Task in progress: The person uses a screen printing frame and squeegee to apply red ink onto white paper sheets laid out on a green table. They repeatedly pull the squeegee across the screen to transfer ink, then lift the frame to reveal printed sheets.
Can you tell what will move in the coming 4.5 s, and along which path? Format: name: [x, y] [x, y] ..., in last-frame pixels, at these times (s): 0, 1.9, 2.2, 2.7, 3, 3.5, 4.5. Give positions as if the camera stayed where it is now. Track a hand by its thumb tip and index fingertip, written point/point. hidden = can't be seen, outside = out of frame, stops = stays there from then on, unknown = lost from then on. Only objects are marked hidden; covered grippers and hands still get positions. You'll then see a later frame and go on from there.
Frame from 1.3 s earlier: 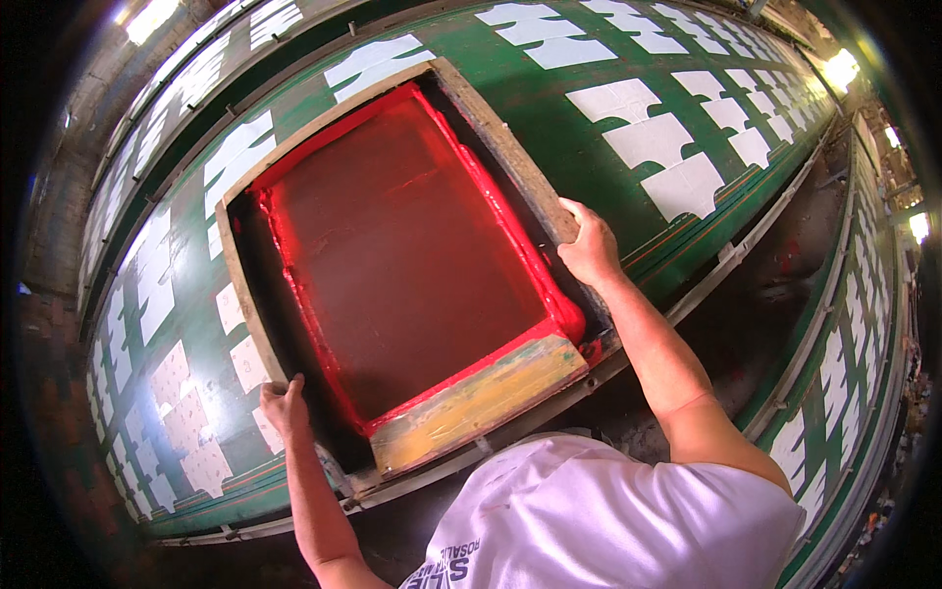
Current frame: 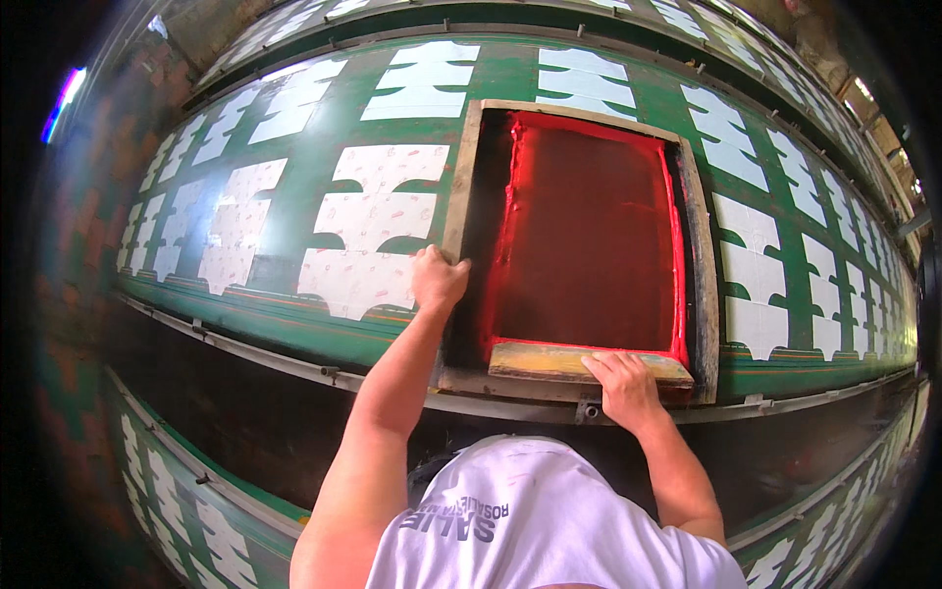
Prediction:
wooden screen printing frame: [580, 243] [571, 248] [576, 258] [584, 259] [590, 250] [602, 249] [662, 245]
wooden squeegee: [592, 365] [593, 150] [592, 216] [586, 356] [573, 364] [573, 385] [573, 385]
left hand: [465, 261]/[439, 259] [446, 264]/[430, 252] [450, 255]/[432, 243] [461, 247]/[434, 234] [456, 245]/[428, 245] [443, 249]/[417, 256] [482, 248]/[466, 252]
right hand: [612, 378]/[592, 360] [606, 146]/[586, 137] [609, 212]/[591, 206] [591, 369]/[583, 358] [561, 407]/[577, 370] [691, 331]/[707, 306] [742, 307]/[748, 288]

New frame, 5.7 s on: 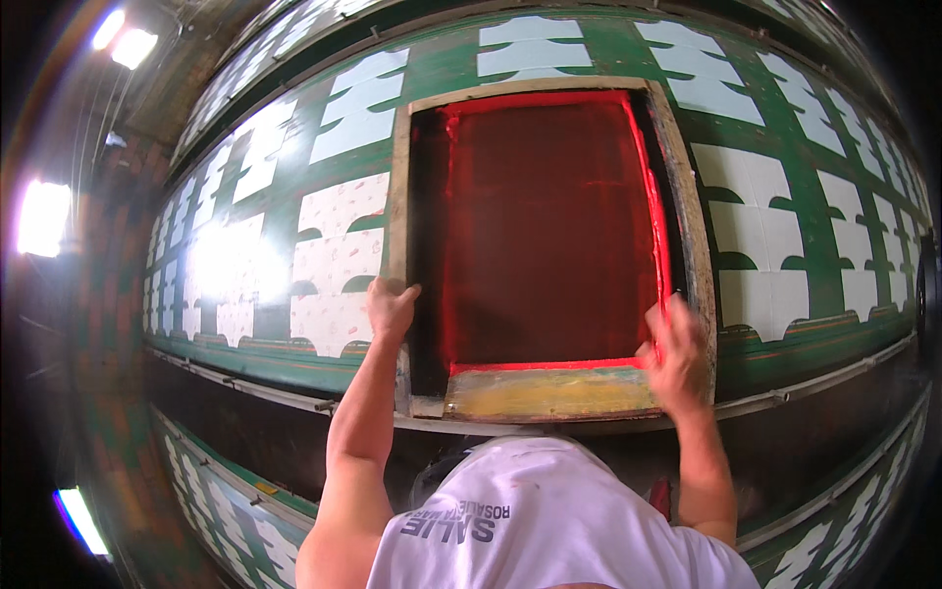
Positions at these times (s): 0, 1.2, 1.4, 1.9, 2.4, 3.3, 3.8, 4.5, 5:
wooden screen printing frame: [548, 243] [535, 256] [536, 258] [536, 236] [536, 241] [551, 252] [555, 236] [556, 248] [607, 233]
wooden squeegee: [556, 393] [568, 342] [568, 266] [551, 131] [551, 124] [580, 343] [541, 368] [550, 408] [550, 408]
left hand: [416, 288]/[396, 289] [410, 263]/[404, 259] [405, 269]/[401, 263] [399, 279]/[397, 274] [401, 282]/[396, 277] [423, 267]/[402, 265] [412, 265]/[395, 274] [412, 282]/[389, 286] [424, 272]/[405, 283]
right hand: [648, 354]/[652, 318] [568, 346]/[547, 330] [564, 269]/[544, 255] [547, 122]/[531, 119] [551, 117]/[537, 114] [564, 376]/[549, 364] [601, 394]/[606, 367] [693, 303]/[709, 268] [731, 287]/[743, 253]

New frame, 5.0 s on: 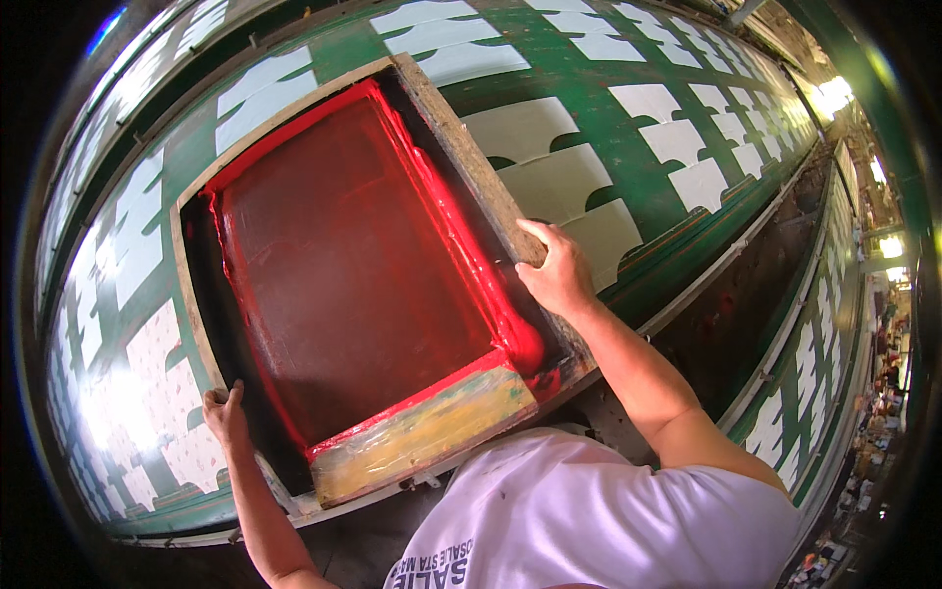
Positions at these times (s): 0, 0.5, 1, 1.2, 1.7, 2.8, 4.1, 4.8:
wooden screen printing frame: [365, 272] [498, 202] [539, 187] [544, 188] [533, 198] [526, 201] [536, 203] [521, 194]
wooden squeegee: [427, 434] [427, 434] [427, 434] [427, 434] [570, 306] [518, 155] [579, 243] [582, 317]
left hand: [236, 382]/[227, 400] [354, 320]/[338, 338] [410, 294]/[388, 311] [410, 293]/[386, 308] [429, 273]/[398, 288] [429, 264]/[403, 277] [416, 266]/[399, 273] [415, 268]/[387, 292]
right hand: [525, 263]/[525, 221] [633, 212]/[632, 180] [659, 204]/[659, 177] [660, 214]/[663, 184] [632, 304]/[612, 300] [544, 147]/[518, 147] [601, 243]/[580, 248] [648, 324]/[637, 300]

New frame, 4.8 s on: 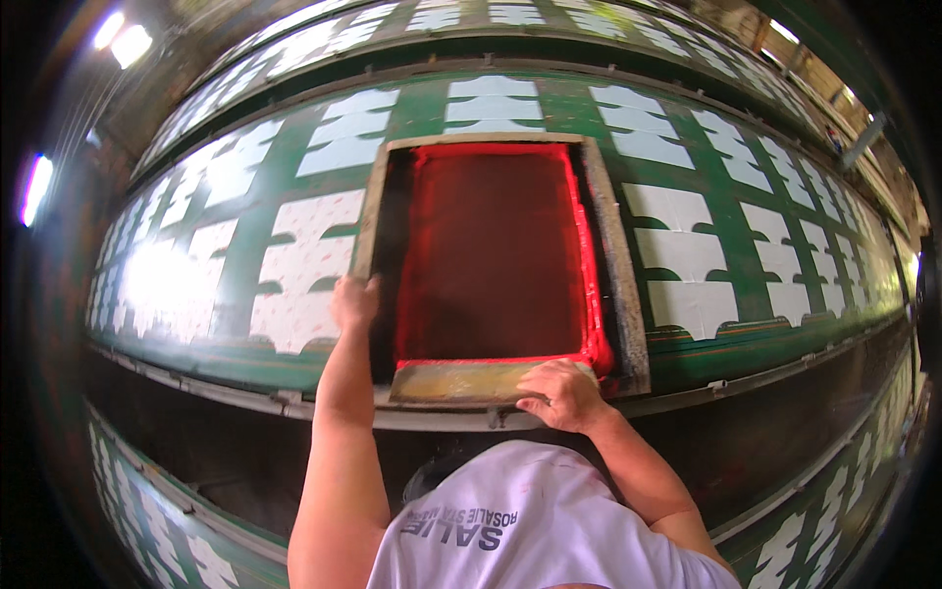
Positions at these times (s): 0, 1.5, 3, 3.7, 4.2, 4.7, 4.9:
wooden screen printing frame: [493, 258] [604, 241] [672, 265] [671, 267] [666, 264] [660, 257] [658, 261]
wooden squeegee: [493, 383] [614, 376] [707, 352] [702, 334] [672, 204] [660, 163] [662, 171]
left hand: [376, 277]/[355, 285] [455, 273]/[436, 277] [589, 265]/[561, 270] [591, 259]/[564, 261] [582, 270]/[565, 272] stops
right hand: [521, 406]/[524, 379] [707, 288]/[712, 266] [715, 353]/[701, 346] [709, 334]/[696, 323] [674, 205]/[661, 198] [662, 164]/[649, 155] [668, 172]/[652, 164]

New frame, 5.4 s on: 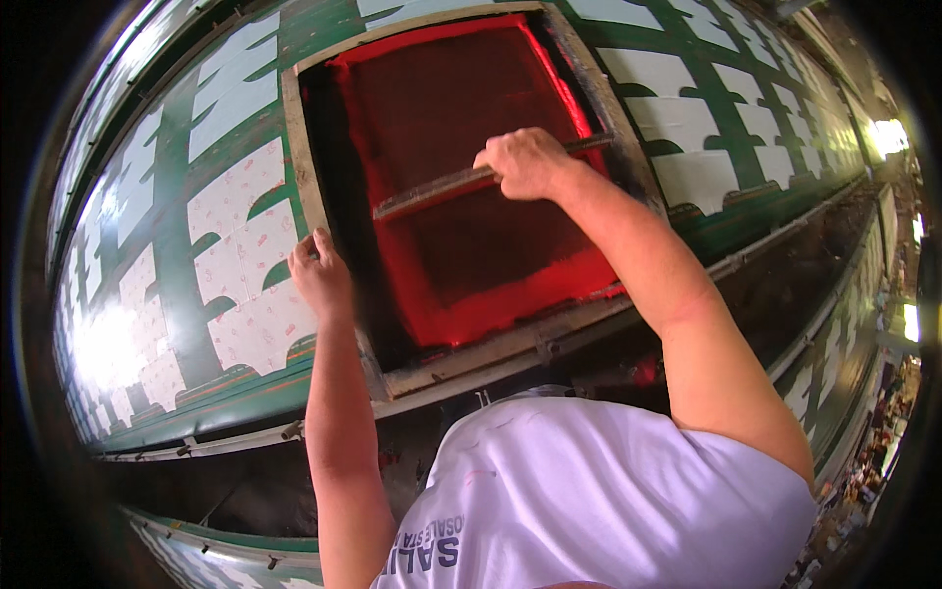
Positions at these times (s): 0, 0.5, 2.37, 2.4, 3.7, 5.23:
wooden screen printing frame: [468, 184] [475, 172] [610, 132] [617, 131] [661, 124] [654, 123]
wooden squeegee: [497, 174] [534, 298] [664, 266] [664, 266] [726, 224] [629, 28]
left hand: [320, 230]/[315, 239] [338, 224]/[312, 238] [444, 188]/[420, 204] [460, 186]/[436, 201] [585, 157]/[555, 160] [580, 164]/[559, 169]
right hand: [507, 172]/[486, 172] [530, 322]/[522, 297] [712, 170]/[709, 153] [717, 171]/[714, 154] [736, 229]/[724, 221] [630, 26]/[611, 18]

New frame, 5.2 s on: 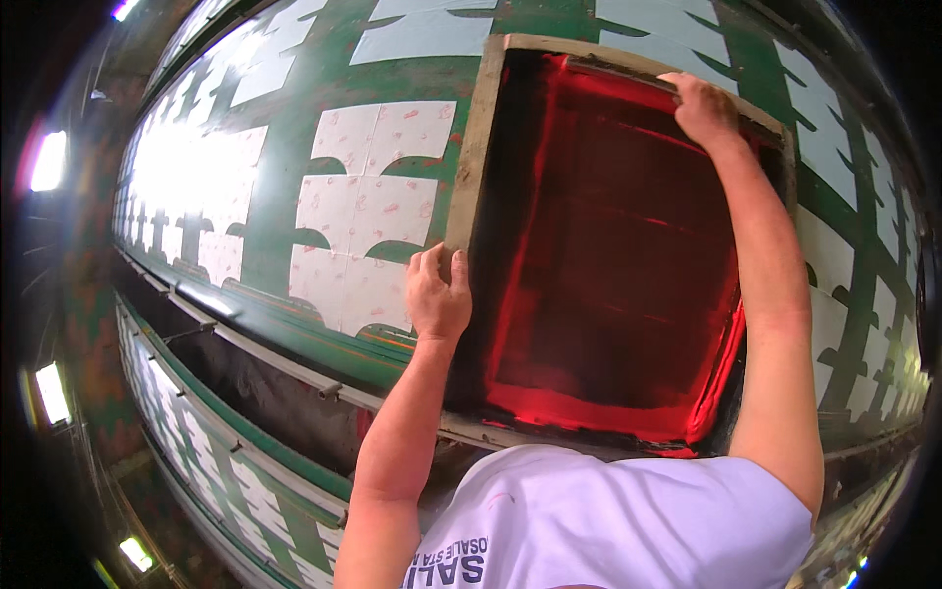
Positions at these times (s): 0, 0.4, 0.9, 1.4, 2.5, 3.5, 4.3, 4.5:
wooden screen printing frame: [621, 243] [622, 246] [620, 265] [634, 259] [646, 258] [793, 303] [783, 301] [794, 306]
wooden squeegee: [677, 96] [678, 103] [653, 294] [605, 405] [567, 367] [567, 367] [567, 367] [777, 442]
left hand: [459, 254]/[442, 247] [452, 245]/[437, 241] [461, 233]/[441, 218] [477, 233]/[441, 220] [454, 244]/[421, 233] [663, 290]/[641, 283] [710, 306]/[686, 293] [713, 308]/[687, 289]
right hand: [685, 94]/[661, 75] [678, 108]/[661, 90] [656, 301]/[638, 285] [582, 427]/[597, 412] [739, 360]/[766, 337] [828, 378]/[842, 359] [825, 411]/[841, 394] [781, 459]/[783, 447]

